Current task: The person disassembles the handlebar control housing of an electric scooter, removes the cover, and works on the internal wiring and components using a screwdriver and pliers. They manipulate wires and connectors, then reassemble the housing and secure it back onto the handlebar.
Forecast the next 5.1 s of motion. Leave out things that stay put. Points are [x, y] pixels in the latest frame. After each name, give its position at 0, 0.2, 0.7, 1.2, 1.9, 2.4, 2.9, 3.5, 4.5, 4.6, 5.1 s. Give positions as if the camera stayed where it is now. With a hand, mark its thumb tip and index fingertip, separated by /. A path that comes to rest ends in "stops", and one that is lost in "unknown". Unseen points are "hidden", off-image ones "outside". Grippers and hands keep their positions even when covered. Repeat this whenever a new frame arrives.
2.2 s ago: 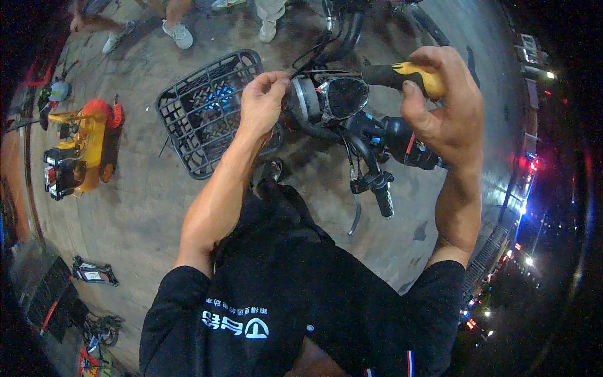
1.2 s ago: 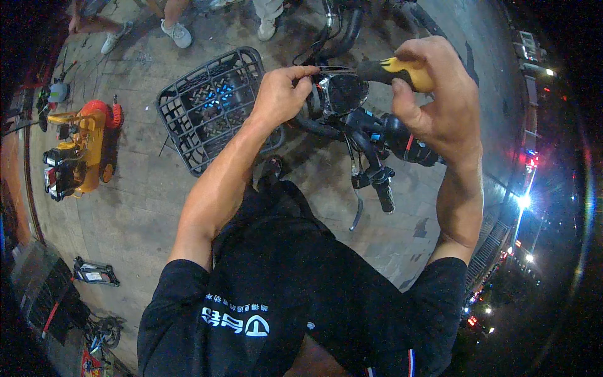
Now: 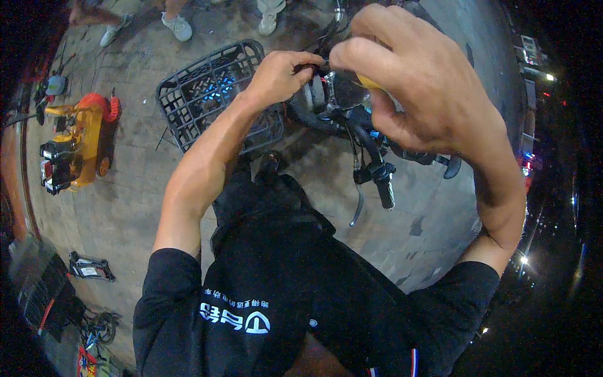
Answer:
yellow and black screwdriver: [366, 79] [357, 64] [369, 73] [367, 78] [355, 75] [355, 74] [457, 108] hidden hidden hidden hidden
clear plastic display cover: [345, 90] [345, 90] [345, 90] [345, 90] [345, 90] [345, 90] [345, 90] [348, 92] [370, 103] [369, 106] [372, 109]
left hand: [309, 71]/[319, 61] [312, 72]/[324, 62] [312, 69]/[327, 62] [313, 68]/[325, 62] [316, 67]/[326, 62] [310, 65]/[321, 61] [310, 66]/[319, 62] [316, 66]/[323, 62] [339, 76]/[349, 70] [336, 78]/[344, 72] [340, 81]/[345, 74]
right hand: [375, 75]/[361, 54] [381, 76]/[365, 48] [385, 87]/[371, 62] [387, 99]/[374, 71] [373, 75]/[370, 62] [387, 101]/[376, 89] [495, 127]/[502, 93] [357, 108]/[346, 64] [375, 117]/[363, 72] [373, 120]/[361, 74] [377, 124]/[364, 74]

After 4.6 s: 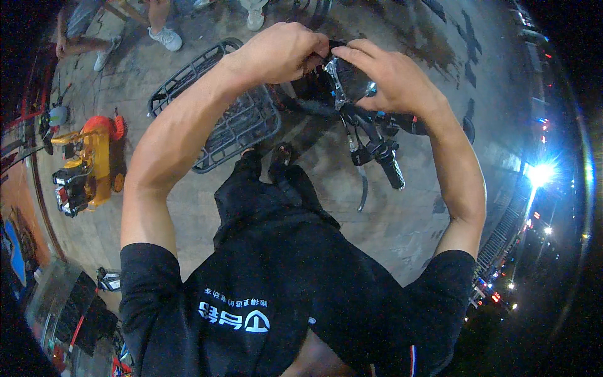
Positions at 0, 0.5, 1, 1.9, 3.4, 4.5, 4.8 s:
yellow and black screwdriver: hidden hidden hidden [398, 88] [432, 111] [412, 109] [397, 119]
clear plastic display cover: [351, 81] [352, 83] [354, 93] [379, 90] [432, 113] [414, 110] [400, 115]
black display module with circuit board: hidden [324, 78] [322, 65] [329, 66] [352, 49] [354, 75] [350, 76]
left hand: [314, 59]/[321, 50] [316, 61]/[320, 52] [313, 73]/[314, 63] [311, 82]/[304, 82] [358, 42]/[334, 53] [370, 89]/[341, 84] [313, 115]/[308, 119]
right hand: [364, 96]/[338, 49] [367, 99]/[340, 48] [369, 112]/[338, 59] [383, 110]/[370, 56] [418, 125]/[421, 87] [400, 125]/[400, 85] [383, 131]/[386, 97]

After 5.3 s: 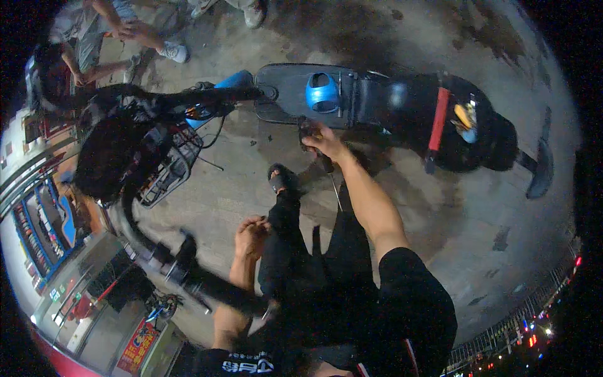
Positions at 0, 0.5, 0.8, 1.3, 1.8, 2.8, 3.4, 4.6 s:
yellow and black screwdriver: [329, 172] [297, 142] [288, 139] [304, 163] [340, 170] [352, 101] [350, 111] hidden
clear plastic display cover: [310, 132] [290, 107] [291, 100] [292, 102] [292, 102] [292, 102] [292, 102] hidden
round silver headlight: [101, 150] [101, 150] [101, 150] [101, 150] [101, 150] [101, 150] [101, 150] [119, 142]
left hand: [258, 220]/[259, 218] [284, 199]/[283, 196] [286, 180]/[285, 174] [286, 115]/[285, 113] [278, 114]/[279, 112] [276, 254]/[278, 253] [226, 248]/[230, 249] [124, 159]/[137, 117]
right hand: [303, 140]/[304, 130] [291, 109]/[289, 114] [292, 107]/[292, 108] [294, 139]/[300, 127] [345, 154]/[341, 153] [344, 114]/[356, 111] [358, 145]/[364, 142] [71, 138]/[81, 120]

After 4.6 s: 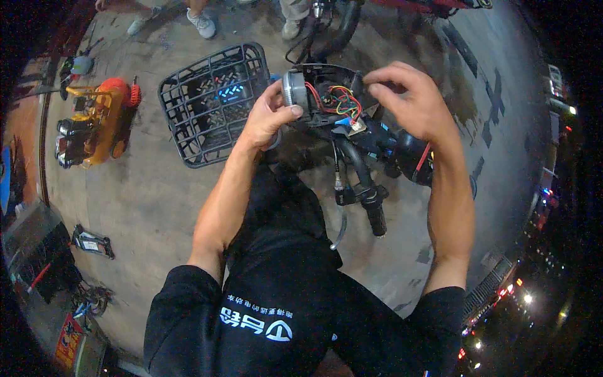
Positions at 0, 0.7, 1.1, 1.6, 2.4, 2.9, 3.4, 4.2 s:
black display module with circuit board: [358, 123] [358, 123] [358, 123] [358, 123] [368, 126] [377, 124] [376, 122] [360, 134]
red wires with white connector: [315, 95] [314, 85] [314, 77] [320, 97] [320, 97] [325, 106] [323, 104] [314, 111]
left hand: [300, 110]/[294, 81] [303, 112]/[294, 81] [299, 104]/[275, 71] [308, 92]/[316, 82] [298, 96]/[302, 85] [329, 126]/[334, 117] [334, 117]/[342, 119] [308, 122]/[316, 119]
right hand: [376, 90]/[372, 83] [329, 92]/[331, 93] [327, 80]/[331, 83] [361, 115]/[372, 79] [372, 141]/[371, 103] [393, 129]/[377, 104] [407, 114]/[372, 105] [366, 143]/[365, 119]

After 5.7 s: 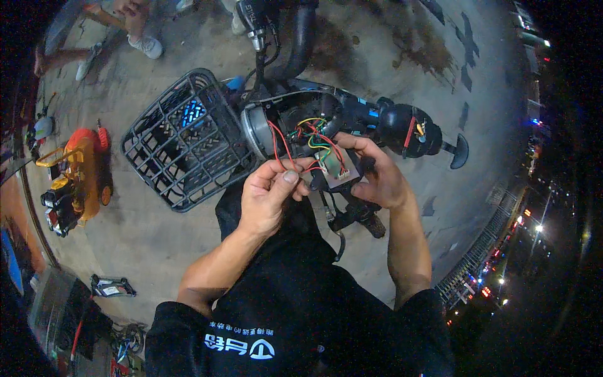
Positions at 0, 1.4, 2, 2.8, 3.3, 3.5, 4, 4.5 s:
black display module with circuit board: [337, 168] [337, 169] [342, 166] [342, 161] [351, 157] [351, 156] [354, 152] [355, 158]
red wires with white connector: [290, 160] [292, 150] [292, 149] [294, 144] [301, 144] [303, 146] [302, 145] [299, 150]
left hand: [293, 172]/[297, 167] [294, 161]/[298, 147] [300, 157]/[299, 142] [304, 156]/[309, 147] [309, 159]/[316, 151] [312, 160]/[320, 151] [311, 158]/[318, 151] [307, 158]/[312, 149]
right hand: [348, 191]/[342, 142] [333, 152]/[331, 149] [339, 149]/[333, 147] [340, 142]/[331, 140] [363, 138]/[368, 104] [350, 169]/[377, 120] [348, 170]/[383, 121] [343, 181]/[383, 143]

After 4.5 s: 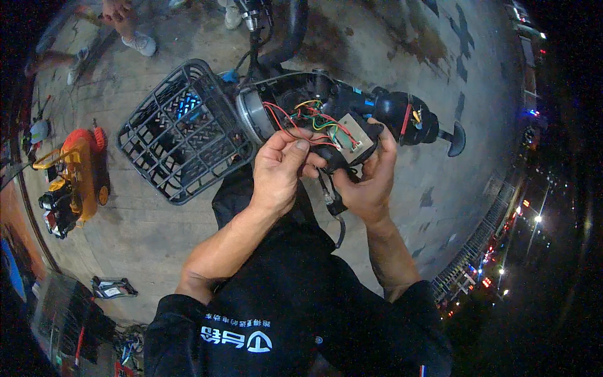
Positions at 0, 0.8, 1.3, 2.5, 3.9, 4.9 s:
left hand: [303, 140]/[308, 131] [306, 145]/[305, 135] [303, 151]/[295, 132] [297, 148]/[301, 136] [325, 142]/[332, 136] [332, 139]/[333, 135]
right hand: [340, 164]/[379, 124] [334, 163]/[375, 133] [329, 166]/[372, 133] [329, 171]/[372, 134] [357, 155]/[375, 116] [371, 138]/[354, 114]

